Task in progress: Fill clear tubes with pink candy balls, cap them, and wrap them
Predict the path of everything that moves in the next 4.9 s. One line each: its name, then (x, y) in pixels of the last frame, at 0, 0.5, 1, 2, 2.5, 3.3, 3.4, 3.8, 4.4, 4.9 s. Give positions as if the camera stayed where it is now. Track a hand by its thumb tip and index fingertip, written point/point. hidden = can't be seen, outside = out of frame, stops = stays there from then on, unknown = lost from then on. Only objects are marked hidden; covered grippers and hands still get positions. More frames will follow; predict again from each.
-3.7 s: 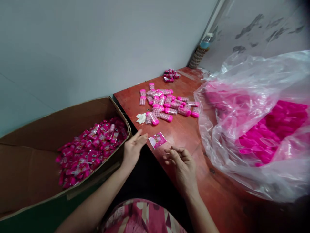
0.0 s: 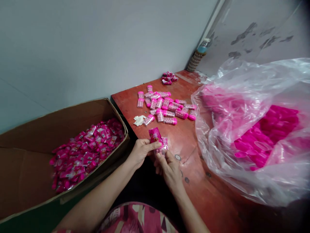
pink printed wrapper sleeve: (165, 143) (165, 143) (165, 143) (162, 145) (164, 142) (138, 140) (136, 139) (136, 134) (143, 134) (146, 134)
pink-capped candy tube: (149, 119) (149, 119) (149, 119) (149, 119) (149, 119) (150, 117) (150, 118) (156, 129) (154, 147) (154, 148)
left hand: (161, 144)/(159, 149) (160, 144)/(158, 151) (162, 150)/(161, 156) (161, 149)/(161, 139) (164, 149)/(164, 139) (138, 138)/(138, 141) (135, 136)/(136, 139) (134, 133)/(134, 134) (143, 133)/(144, 135) (146, 134)/(148, 137)
right hand: (158, 153)/(158, 156) (157, 155)/(157, 159) (156, 156)/(156, 161) (171, 151)/(169, 154) (170, 141)/(172, 137) (148, 119)/(154, 120) (152, 120)/(155, 121) (155, 133)/(154, 138) (154, 150)/(151, 157) (154, 151)/(152, 157)

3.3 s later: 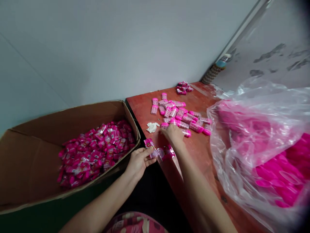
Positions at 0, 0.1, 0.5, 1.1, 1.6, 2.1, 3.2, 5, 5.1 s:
pink printed wrapper sleeve: (151, 148) (148, 146) (148, 141) (159, 144) (163, 145) (171, 145) (171, 151) hidden hidden
pink-capped candy tube: (164, 126) (165, 127) (173, 141) (172, 160) (171, 161) (172, 161) (174, 165) hidden hidden
left hand: (154, 147)/(153, 150) (151, 144)/(150, 147) (148, 140)/(148, 141) (158, 143)/(159, 145) (162, 144)/(163, 147) (171, 149)/(170, 155) (174, 160)/(174, 163) (168, 152)/(165, 142) (170, 152)/(169, 155)
right hand: (163, 127)/(167, 129) (166, 129)/(168, 131) (171, 144)/(168, 149) (170, 163)/(166, 169) (170, 163)/(166, 170) (170, 164)/(165, 168) (177, 170)/(171, 166) (175, 149)/(177, 145) (173, 150)/(174, 146)

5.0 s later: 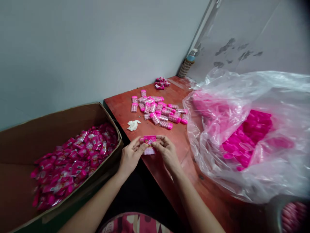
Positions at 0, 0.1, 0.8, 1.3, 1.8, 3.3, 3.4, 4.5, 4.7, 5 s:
pink printed wrapper sleeve: (149, 144) (147, 145) (141, 144) (137, 140) (144, 140) (151, 144) (150, 145) (147, 153) (145, 154) (105, 138)
pink-capped candy tube: (166, 125) (166, 125) (166, 135) (158, 149) (150, 156) (151, 158) (151, 158) (150, 164) (146, 162) (108, 138)
left hand: (147, 146)/(145, 138) (149, 147)/(149, 149) (142, 142)/(141, 144) (137, 138)/(137, 140) (145, 139)/(145, 144) (153, 154)/(154, 159) (152, 155)/(153, 161) (150, 157)/(152, 162) (150, 163)/(150, 168) (113, 144)/(120, 141)
right hand: (153, 142)/(156, 138) (151, 144)/(153, 140) (171, 133)/(174, 130) (158, 151)/(156, 158) (149, 160)/(148, 165) (152, 160)/(149, 168) (151, 162)/(148, 168) (155, 169)/(150, 167) (151, 163)/(150, 167) (153, 161)/(152, 166)

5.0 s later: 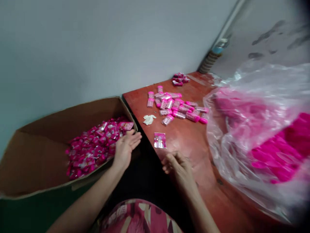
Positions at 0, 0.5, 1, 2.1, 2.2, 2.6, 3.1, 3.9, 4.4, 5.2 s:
pink printed wrapper sleeve: (160, 140) (161, 140) (161, 141) (164, 139) (163, 139) (156, 139) (154, 134) (169, 133) (174, 135) (146, 127)
pink-capped candy tube: (168, 120) (168, 120) (168, 120) (168, 120) (168, 120) (168, 119) (176, 136) (172, 150) (174, 149) (150, 133)
left hand: (132, 132)/(138, 132) (162, 141)/(164, 139) (161, 141)/(163, 138) (163, 142)/(164, 133) (161, 140)/(162, 135) (158, 138)/(158, 142) (154, 131)/(154, 134) (171, 137)/(170, 141) (177, 144)/(176, 149) (149, 135)/(153, 136)
right hand: (168, 154)/(167, 159) (172, 149)/(172, 155) (173, 148)/(172, 153) (168, 136)/(171, 134) (167, 137)/(169, 135) (165, 116)/(172, 119) (173, 135)/(172, 137) (171, 153)/(169, 153) (173, 153)/(172, 153) (169, 147)/(171, 149)

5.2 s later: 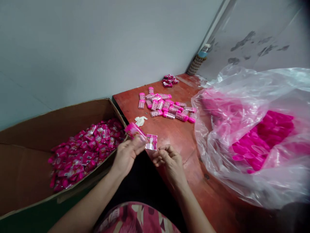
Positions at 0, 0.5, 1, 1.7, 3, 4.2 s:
pink printed wrapper sleeve: (152, 142) (152, 141) (155, 142) (148, 143) (160, 136) (157, 138)
pink-capped candy tube: (182, 116) (182, 116) (182, 116) (185, 113) (164, 152) (161, 155)
left hand: (139, 138)/(143, 139) (152, 142)/(154, 138) (154, 144)/(154, 140) (152, 143)/(151, 146) (164, 140)/(162, 144) (163, 146)/(161, 152)
right hand: (159, 149)/(161, 150) (164, 147)/(163, 152) (159, 139)/(162, 135) (178, 115)/(181, 114) (163, 157)/(162, 161) (164, 157)/(159, 157)

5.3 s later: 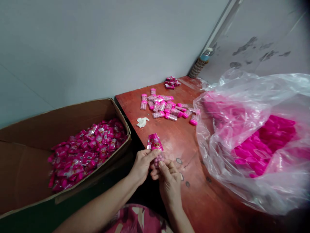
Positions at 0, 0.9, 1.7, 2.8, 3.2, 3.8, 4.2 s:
pink printed wrapper sleeve: (155, 143) (156, 151) (154, 146) hidden hidden hidden hidden
pink-capped candy tube: (157, 157) (154, 165) (156, 161) hidden hidden hidden hidden
left hand: (159, 149)/(162, 155) (159, 155)/(159, 163) (163, 156)/(164, 159) (154, 145)/(154, 138) (154, 144)/(156, 141) (148, 127)/(147, 119) (153, 142)/(155, 137)
right hand: (160, 161)/(159, 162) (170, 142)/(168, 143) (158, 165)/(157, 164) (165, 153)/(164, 155) (166, 149)/(165, 152) (166, 151)/(166, 154) (163, 145)/(162, 146)

